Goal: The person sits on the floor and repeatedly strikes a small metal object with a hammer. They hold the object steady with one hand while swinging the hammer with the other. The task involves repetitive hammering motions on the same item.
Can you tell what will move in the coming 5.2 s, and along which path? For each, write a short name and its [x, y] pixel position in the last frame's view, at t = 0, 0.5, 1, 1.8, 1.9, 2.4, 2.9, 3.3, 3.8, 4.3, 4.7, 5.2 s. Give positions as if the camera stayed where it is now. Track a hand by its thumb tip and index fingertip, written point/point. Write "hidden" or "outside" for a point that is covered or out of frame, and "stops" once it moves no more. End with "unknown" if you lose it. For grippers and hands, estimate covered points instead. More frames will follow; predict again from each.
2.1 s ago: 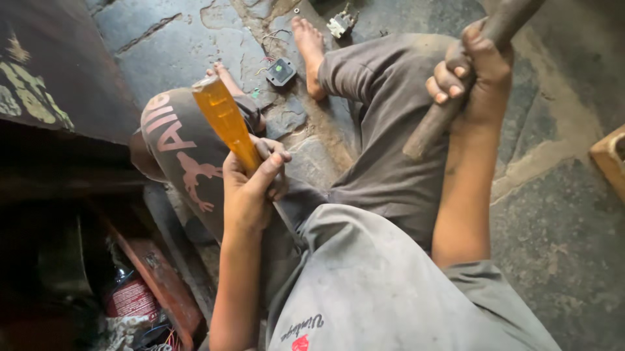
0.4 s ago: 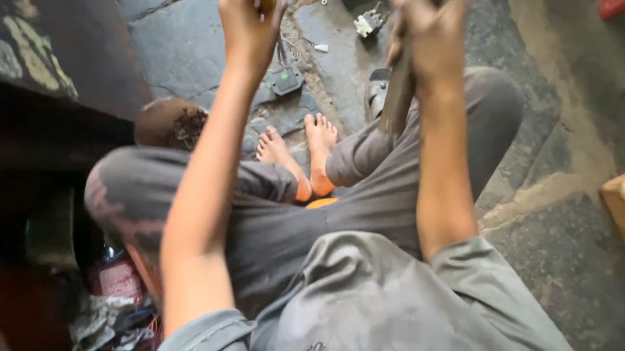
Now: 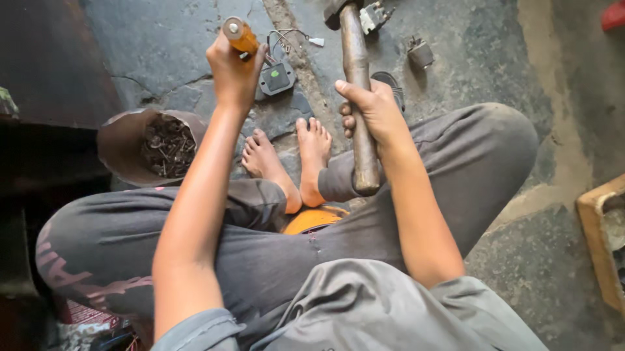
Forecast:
wooden-handled hammer: [357, 83] [348, 86] [342, 88] [336, 69] [326, 83] [352, 34] [384, 66] [349, 82] [347, 80] [340, 86] [337, 87] [329, 97]
left hand: [267, 45]/[248, 36] [259, 46]/[235, 38] [256, 41]/[236, 26] [256, 41]/[228, 18] [258, 41]/[234, 20] [265, 42]/[252, 28] [256, 45]/[242, 43] [262, 40]/[247, 41] [263, 41]/[247, 38] [266, 41]/[248, 42] stops
right hand: [338, 83]/[347, 90] [335, 96]/[340, 100] [331, 101]/[332, 105] [323, 107]/[328, 89] [315, 116]/[319, 98] [349, 85]/[336, 81] [370, 77]/[369, 94] [329, 97]/[344, 106] [331, 93]/[343, 106] [336, 88]/[339, 114] [336, 90]/[338, 115] [330, 98]/[330, 126]

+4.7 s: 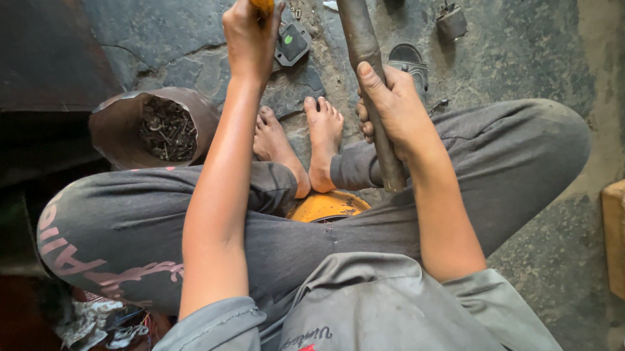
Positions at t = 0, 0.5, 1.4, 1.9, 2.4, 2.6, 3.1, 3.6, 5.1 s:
orange-handled screwdriver: [264, 8] [263, 7] [257, 7] outside outside outside [291, 3] [273, 24] outside
wooden-handled hammer: [365, 60] [354, 71] [377, 47] [368, 60] [376, 60] [378, 58] [370, 65] [355, 63] [389, 67]
left hand: [280, 3]/[261, 7] [279, 5]/[261, 6] [274, 5]/[258, 2] outside outside outside [306, 10]/outside [296, 10]/[288, 1] outside
right hand: [364, 64]/[364, 93] [356, 74]/[353, 105] [395, 48]/[370, 85] [378, 55]/[362, 89] [386, 53]/[369, 87] [388, 54]/[370, 89] [382, 49]/[366, 88] [364, 73]/[356, 102] [360, 125]/[378, 122]

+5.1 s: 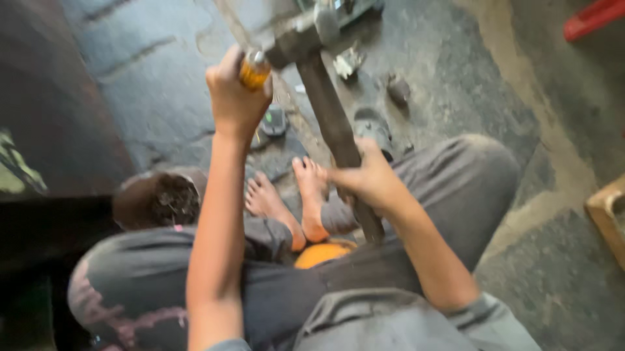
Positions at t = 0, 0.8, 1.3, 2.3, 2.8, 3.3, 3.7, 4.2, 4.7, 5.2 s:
orange-handled screwdriver: [254, 76] [231, 83] [227, 80] [247, 78] [264, 83] [236, 100] [241, 63] [264, 140] [257, 148] [261, 98]
wooden-handled hammer: [334, 122] [516, 144] [453, 121] [383, 116] [348, 132] [443, 113] [432, 140] [447, 115] [455, 97] [429, 110]
small black module with green sticker and wires: [273, 120] [273, 120] [273, 120] [273, 120] [273, 120] [273, 120] [273, 120] [284, 134] [292, 145] [283, 134]
left hand: [265, 62]/[250, 62] [245, 64]/[229, 70] [243, 61]/[226, 68] [253, 66]/[237, 67] [262, 67]/[243, 67] [255, 55]/[226, 71] [259, 66]/[238, 59] [288, 125]/[274, 100] [283, 151]/[294, 132] [274, 86]/[252, 73]
right hand: [322, 166]/[336, 162] [386, 178]/[412, 172] [353, 173]/[374, 172] [343, 181]/[360, 174] [340, 196]/[359, 189] [377, 188]/[399, 179] [368, 194]/[387, 189] [389, 170]/[405, 165] [399, 155]/[414, 151] [393, 142]/[410, 147]

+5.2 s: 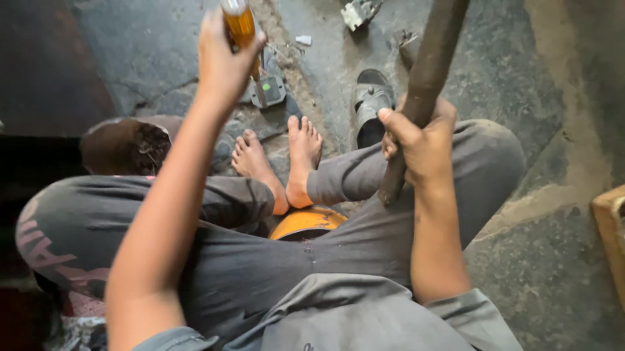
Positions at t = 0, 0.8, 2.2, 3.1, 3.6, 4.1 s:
orange-handled screwdriver: [246, 44] [251, 40] [257, 44] [261, 58] [262, 61] [263, 63]
wooden-handled hammer: [428, 78] [390, 73] [375, 79] [379, 81] [375, 85] [375, 85]
left hand: [262, 31]/[237, 11] [265, 34]/[245, 28] [269, 40]/[259, 40] [272, 49]/[262, 53] unknown
right hand: [383, 111]/[401, 119] [359, 114]/[375, 115] [352, 121]/[366, 118] [355, 121]/[370, 119] [351, 123]/[365, 121] [351, 121]/[365, 118]

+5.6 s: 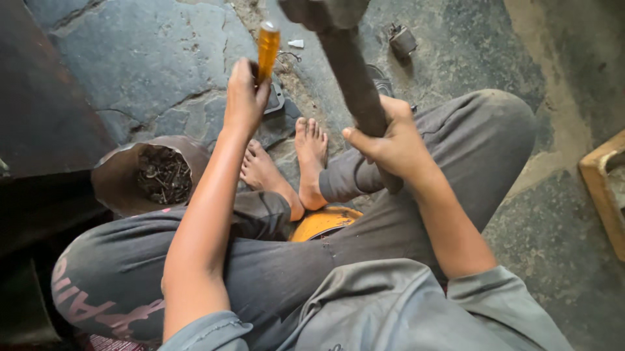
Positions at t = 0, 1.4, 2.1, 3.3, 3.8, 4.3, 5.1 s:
orange-handled screwdriver: [265, 70] [257, 43] [252, 41] [257, 51] [252, 47] [259, 48] [264, 52]
wooden-handled hammer: [353, 83] [344, 99] [342, 103] [340, 100] [340, 101] [341, 102] [368, 79]
left hand: [266, 77]/[255, 67] [270, 43]/[258, 31] [268, 40]/[257, 36] [272, 46]/[257, 35] [265, 47]/[250, 35] [270, 50]/[261, 41] [278, 57]/[268, 49]
right hand: [344, 134]/[355, 126] [334, 133]/[342, 130] [334, 137]/[340, 130] [334, 136]/[340, 129] [335, 136]/[339, 128] [334, 136]/[338, 126] [375, 92]/[351, 104]

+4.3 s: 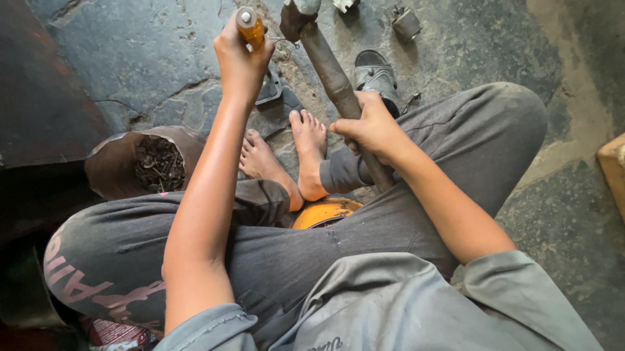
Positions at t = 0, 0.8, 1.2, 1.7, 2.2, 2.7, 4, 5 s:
orange-handled screwdriver: [254, 35] [259, 39] [241, 46] [249, 39] [259, 40] [263, 45] [254, 37] [252, 42]
wooden-handled hammer: [339, 90] [362, 63] [410, 41] [398, 49] [369, 64] [380, 1] [355, 73] [353, 76]
left hand: [265, 37]/[255, 27] [274, 44]/[263, 36] [255, 41]/[245, 38] [264, 38]/[256, 34] [269, 42]/[260, 40] [280, 51]/[268, 44] [266, 39]/[258, 34] [265, 42]/[255, 38]
right hand: [332, 125]/[336, 115] [367, 76]/[345, 91] [419, 43]/[386, 78] [365, 79]/[383, 87] [346, 102]/[360, 98] [413, 34]/[376, 53] [338, 99]/[355, 102] [336, 103]/[350, 103]

